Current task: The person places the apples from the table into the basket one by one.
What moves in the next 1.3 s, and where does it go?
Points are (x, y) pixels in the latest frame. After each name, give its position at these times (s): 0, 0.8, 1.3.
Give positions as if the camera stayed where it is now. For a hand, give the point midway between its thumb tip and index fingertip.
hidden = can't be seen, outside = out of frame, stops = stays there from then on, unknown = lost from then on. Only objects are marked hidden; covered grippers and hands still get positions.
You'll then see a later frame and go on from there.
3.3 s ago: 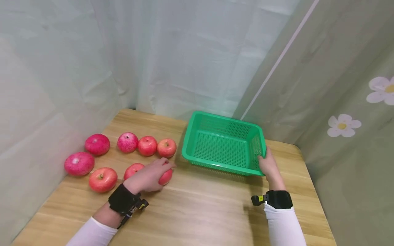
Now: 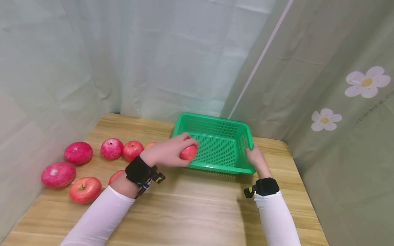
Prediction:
red apple: (188, 151) (199, 148) hidden
left hand: (187, 156) (197, 154) unknown

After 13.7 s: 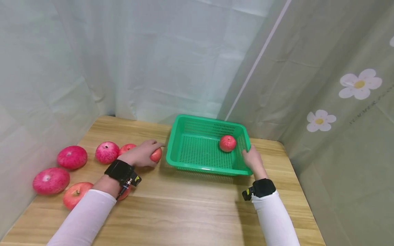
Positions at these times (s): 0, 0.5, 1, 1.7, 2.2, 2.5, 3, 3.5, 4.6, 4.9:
orange-red apple: (153, 154) (152, 148) (152, 140) (157, 136) (180, 137) (199, 145) (220, 153) (227, 157) (231, 159) (232, 159)
left hand: (153, 155) (151, 147) (150, 139) (156, 134) (177, 137) (198, 145) (219, 155) (228, 160) (230, 161) (231, 159)

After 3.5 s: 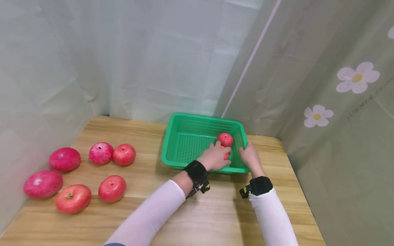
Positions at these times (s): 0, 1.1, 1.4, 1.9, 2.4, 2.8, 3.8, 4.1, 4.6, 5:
orange-red apple: (223, 155) (228, 157) (229, 157) (231, 157) stops
left hand: (225, 158) (227, 159) (228, 157) (231, 157) (232, 161) (232, 160) (228, 152) stops

